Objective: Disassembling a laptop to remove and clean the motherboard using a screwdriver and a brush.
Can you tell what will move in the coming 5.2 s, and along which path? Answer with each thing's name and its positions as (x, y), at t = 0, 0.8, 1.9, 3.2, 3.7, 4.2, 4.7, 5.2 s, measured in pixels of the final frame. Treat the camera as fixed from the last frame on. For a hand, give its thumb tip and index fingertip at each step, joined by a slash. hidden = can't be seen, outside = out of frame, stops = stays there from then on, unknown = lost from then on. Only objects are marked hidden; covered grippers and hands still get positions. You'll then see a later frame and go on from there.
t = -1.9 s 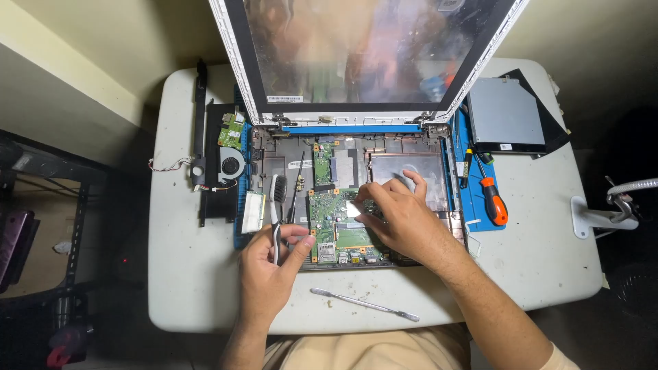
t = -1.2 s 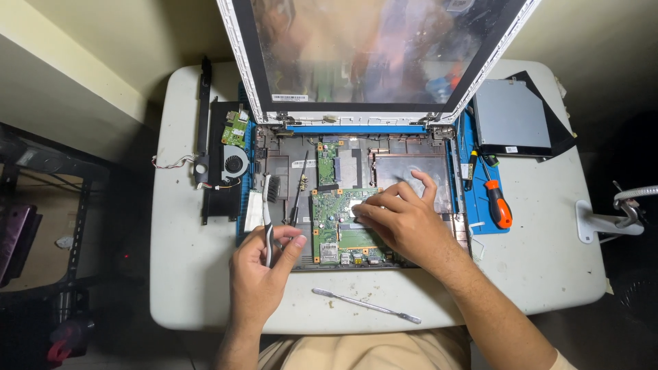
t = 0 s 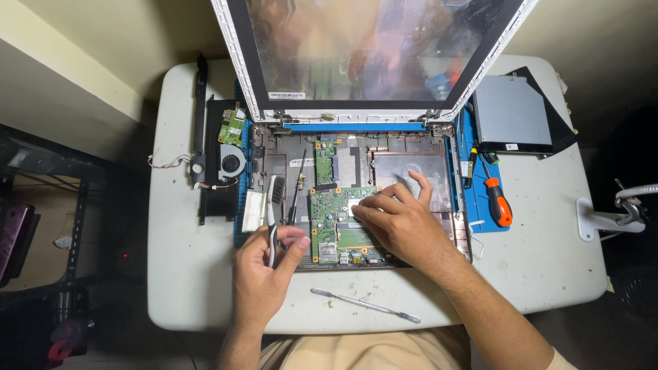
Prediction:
black and white toothbrush: (271, 218) (259, 212) (268, 202) (399, 153) (397, 156) (403, 156) stops
blue-capped precision screwdriver: (296, 193) (296, 193) (296, 193) (296, 200) (310, 216) (346, 226) (347, 230) (342, 229)
left hand: (303, 240)/(301, 236) (292, 240)/(288, 230) (279, 231)/(287, 208) (293, 226)/(287, 213) (293, 241)/(297, 229) (330, 247)/(329, 239) stops
right hand: (359, 219)/(354, 212) (360, 222)/(356, 211) (362, 221)/(357, 213) (430, 170)/(426, 169) (426, 174)/(423, 162) (355, 222)/(367, 224) (365, 209)/(369, 224) (385, 217)/(371, 224)

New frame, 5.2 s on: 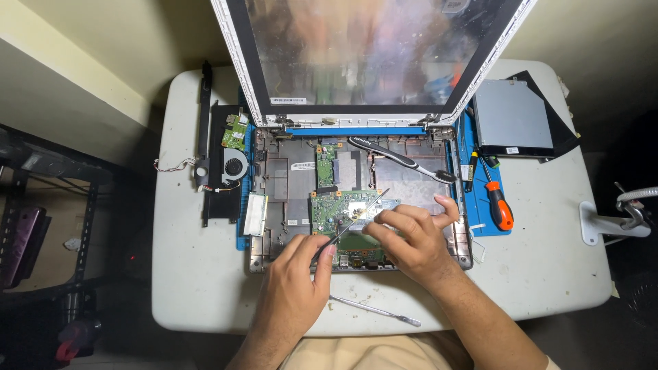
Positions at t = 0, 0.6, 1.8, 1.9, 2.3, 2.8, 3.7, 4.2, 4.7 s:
blue-capped precision screwdriver: (341, 232) (353, 245) (325, 234) (320, 234) (301, 218) (347, 169) (347, 165) (349, 172) (365, 187)
left hand: (330, 250)/(329, 242) (335, 260)/(339, 253) (299, 252)/(285, 235) (292, 251)/(283, 248) (268, 218)/(263, 215) (369, 169)/(357, 171) (360, 163)/(348, 165) (363, 178)/(365, 169) (360, 190)/(375, 187)
right hand: (384, 221)/(370, 228) (418, 201)/(417, 204) (404, 202)/(398, 198) (400, 204)/(394, 201) (401, 196)/(397, 184) (354, 212)/(353, 209) (348, 210)/(347, 208) (350, 209)/(349, 207) (358, 202)/(349, 191)

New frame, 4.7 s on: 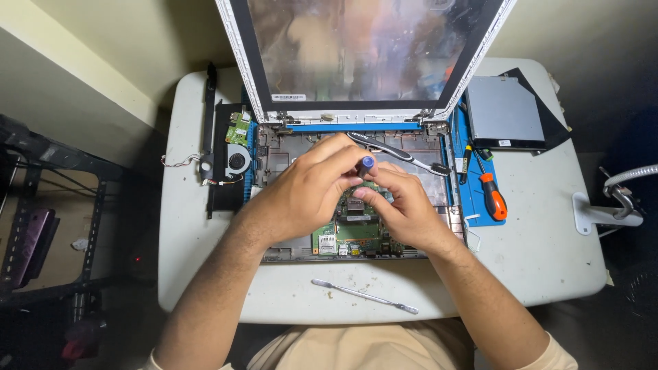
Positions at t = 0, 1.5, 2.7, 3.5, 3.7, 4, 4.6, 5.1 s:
blue-capped precision screwdriver: (362, 173) (359, 169) (351, 173) (294, 196) (299, 201) (305, 206) (320, 212) (323, 213)
left hand: (356, 173)/(371, 171) (360, 173)/(365, 147) (355, 170)/(355, 165) (251, 183)/(247, 189) (256, 189)/(252, 196) (279, 201)/(276, 206) (317, 216)/(306, 213) (323, 219)/(310, 214)
right hand: (356, 189)/(347, 179) (348, 189)/(347, 182) (346, 185)/(348, 185) (358, 204)/(360, 193) (358, 199)/(357, 197) (362, 195)/(360, 194) (355, 202)/(363, 202) (359, 198)/(364, 201)

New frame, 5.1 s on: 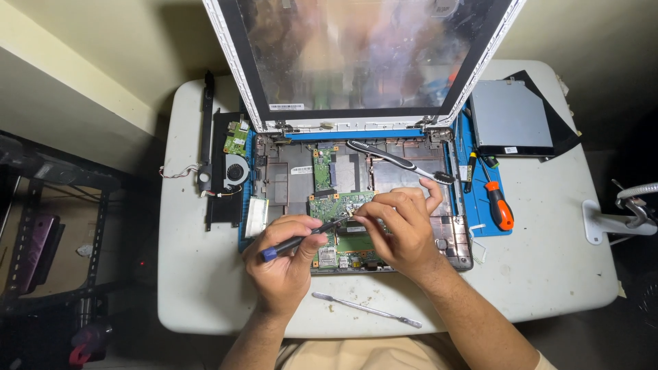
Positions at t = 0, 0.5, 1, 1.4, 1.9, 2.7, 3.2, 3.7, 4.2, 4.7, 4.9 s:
blue-capped precision screwdriver: (321, 229) (313, 226) (295, 235) (297, 235) (296, 236) (300, 224) (318, 194) (353, 166) (356, 168) (372, 179) (381, 176)
left hand: (320, 238)/(307, 232) (307, 234)/(296, 230) (254, 246)/(251, 240) (259, 246)/(256, 240) (260, 247)/(255, 241) (280, 235)/(261, 226) (315, 193)/(301, 187) (366, 166)/(356, 154) (370, 169)/(362, 155) (387, 186)/(385, 172) (382, 180)/(396, 155)
right hand: (358, 212)/(363, 215) (369, 213)/(369, 215) (383, 204)/(381, 209) (384, 204)/(382, 208) (383, 204)/(381, 209) (379, 199)/(376, 198) (390, 186)/(378, 178) (369, 203)/(368, 201) (367, 203)/(366, 200) (380, 203)/(373, 191) (388, 197)/(374, 186)

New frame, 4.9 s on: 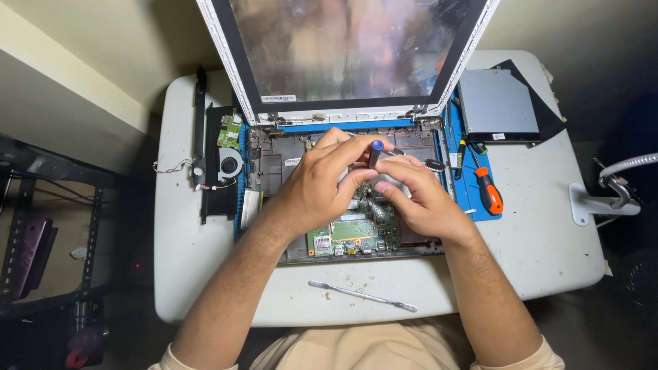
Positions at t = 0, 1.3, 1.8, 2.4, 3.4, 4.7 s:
blue-capped precision screwdriver: (373, 160) (380, 171) (376, 160) (371, 163) (301, 171) (327, 279)
green laptop motherboard: (350, 218) (350, 218) (350, 218) (350, 218) (350, 218) (383, 171)
left hand: (374, 162)/(387, 136) (401, 178)/(398, 159) (383, 161)/(378, 148) (379, 162)/(377, 151) (282, 169)/(271, 161) (307, 283)/(310, 277)
right hand: (382, 182)/(367, 172) (359, 184)/(378, 181) (369, 177)/(371, 171) (377, 200)/(375, 184) (379, 201)/(378, 185) (429, 170)/(425, 155)

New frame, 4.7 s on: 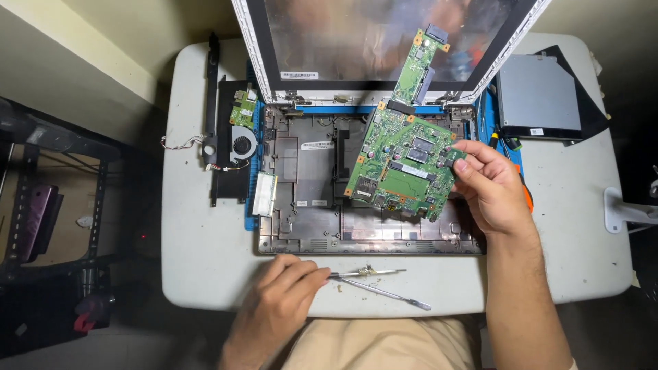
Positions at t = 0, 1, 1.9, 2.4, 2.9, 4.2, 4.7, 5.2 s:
blue-capped precision screwdriver: (344, 274) (357, 266) stops
green laptop motherboard: (408, 162) (395, 172) (400, 167) (393, 164) (409, 152) (400, 153) (430, 142) (460, 141)
RAM module with white cover: (264, 194) (264, 194) (264, 194) (264, 194) (263, 193) (259, 195) (250, 197) (247, 194)
left hand: (323, 278)/(327, 272) (344, 271)/(348, 262) (348, 281)/(344, 257) (339, 243)/(328, 212) (268, 200)/(253, 184) (263, 202)/(246, 174) (244, 199)/(239, 176) (245, 196)/(240, 185)
right hand: (458, 165)/(455, 148) (442, 170)/(437, 153) (447, 170)/(445, 150) (442, 170)/(440, 149) (457, 165)/(455, 144) (443, 175)/(442, 157) (439, 194)/(449, 133) (453, 187)/(478, 130)

